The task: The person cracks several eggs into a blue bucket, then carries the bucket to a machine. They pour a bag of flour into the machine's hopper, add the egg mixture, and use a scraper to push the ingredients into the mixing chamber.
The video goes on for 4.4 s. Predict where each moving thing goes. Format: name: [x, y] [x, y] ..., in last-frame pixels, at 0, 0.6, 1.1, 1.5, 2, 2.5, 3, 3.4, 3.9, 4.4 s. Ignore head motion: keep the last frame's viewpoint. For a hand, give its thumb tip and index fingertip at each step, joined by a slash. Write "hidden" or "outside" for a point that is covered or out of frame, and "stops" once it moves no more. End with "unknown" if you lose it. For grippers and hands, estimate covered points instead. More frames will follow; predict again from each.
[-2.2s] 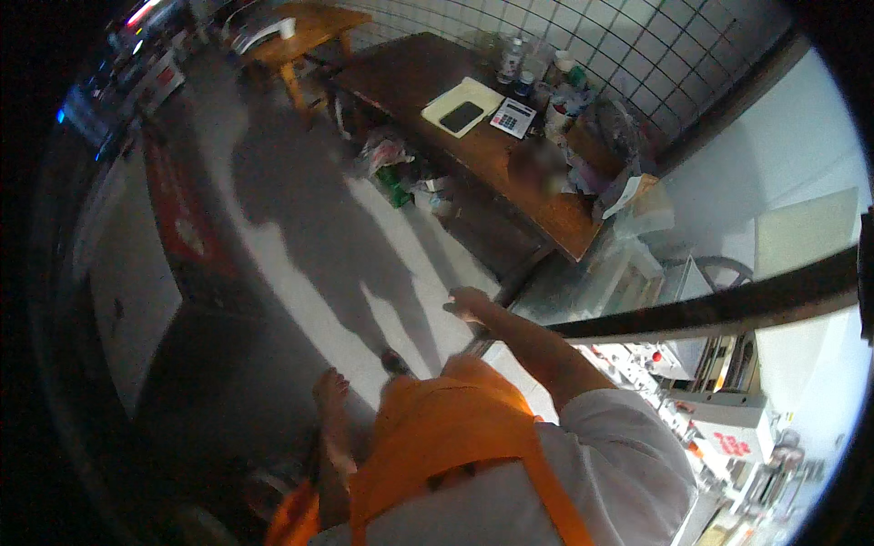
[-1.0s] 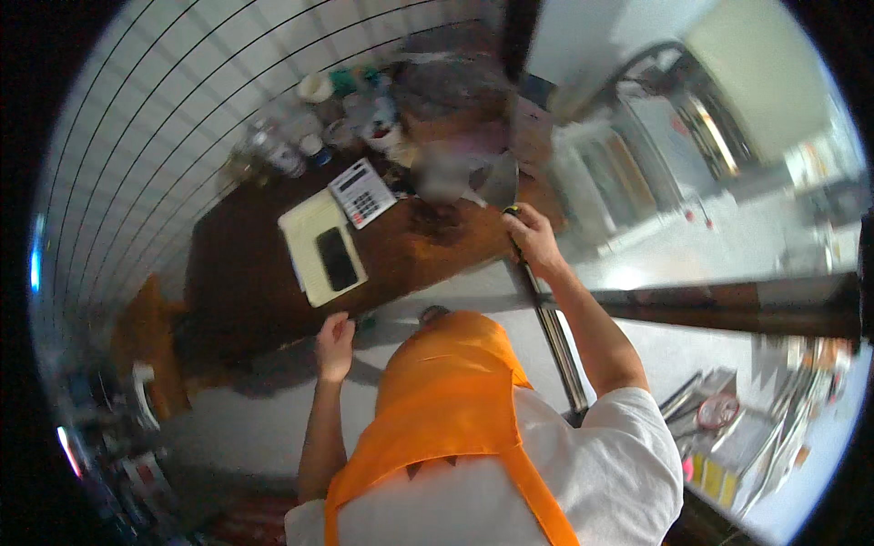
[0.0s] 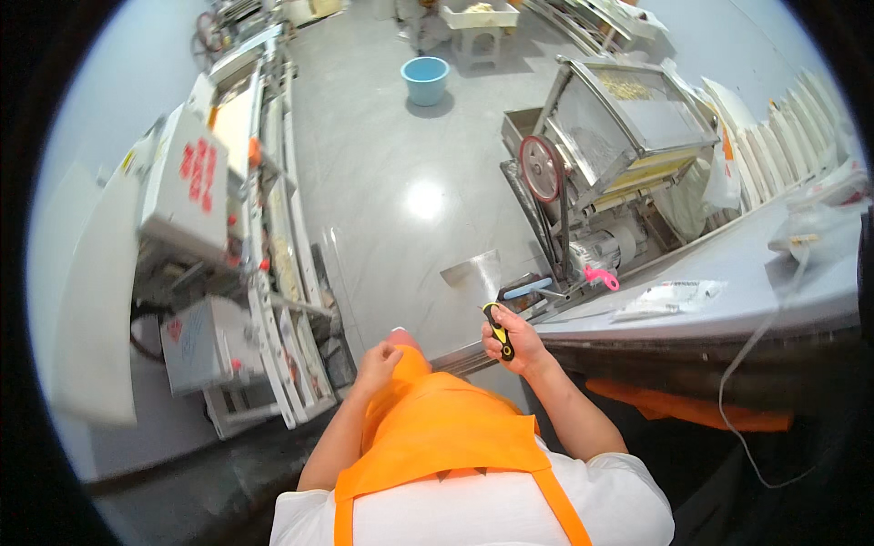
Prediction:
metal scraper with black and yellow handle: [485, 296] [575, 108] [617, 87] [605, 66] [605, 103] [600, 112] [613, 79] [662, 99] [658, 106] [631, 113]
left hand: [399, 351]/[395, 356] [443, 111]/[440, 115] [467, 65]/[462, 69] [597, 58]/[608, 57] [651, 84]/[662, 81] [674, 96]/[687, 96] stops
right hand: [493, 312]/[490, 315] [577, 100]/[578, 103] [617, 81]/[618, 84] [608, 63]/[605, 64] [597, 94]/[595, 98] [598, 104]/[595, 113] [607, 71]/[612, 79] [658, 95]/[662, 101] [652, 103]/[656, 107] [624, 105]/[633, 114]

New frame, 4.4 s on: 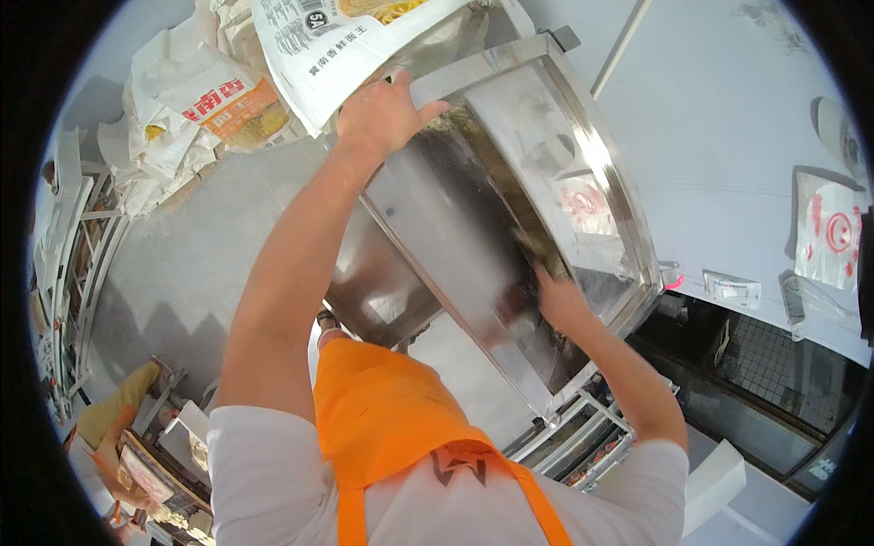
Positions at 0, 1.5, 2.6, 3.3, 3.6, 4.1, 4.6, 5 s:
metal scraper with black and yellow handle: [535, 262] [504, 192] [609, 295] [604, 242] [605, 243] [602, 235] stops
left hand: [443, 106]/[398, 75] [448, 106]/[403, 91] [443, 102]/[397, 84] [519, 211]/[522, 187] [535, 208]/[533, 193] [471, 152]/[478, 137] [551, 294]/[551, 285] [486, 142]/[482, 131]
right hand: [543, 287]/[536, 258] [500, 219]/[510, 207] [588, 315]/[603, 300] [597, 263]/[612, 257] [597, 269]/[613, 261] [596, 262]/[612, 256] [596, 268]/[609, 263] [596, 267]/[605, 265]

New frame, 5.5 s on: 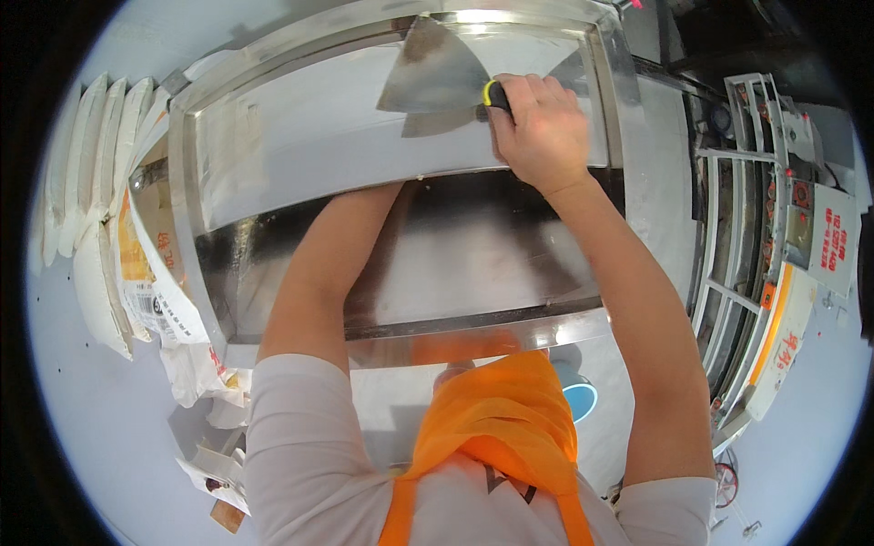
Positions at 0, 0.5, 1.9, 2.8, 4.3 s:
metal scraper with black and yellow handle: [449, 79] [452, 76] [471, 61] [466, 68] [453, 70]
left hand: [458, 126]/[450, 117] [433, 171]/[421, 164] [286, 288]/[253, 258] [522, 169]/[513, 154] [435, 311]/[436, 226]
right hand: [501, 107]/[504, 91] [501, 104]/[506, 89] [504, 96]/[515, 77] [503, 103]/[513, 83] [497, 103]/[506, 87]

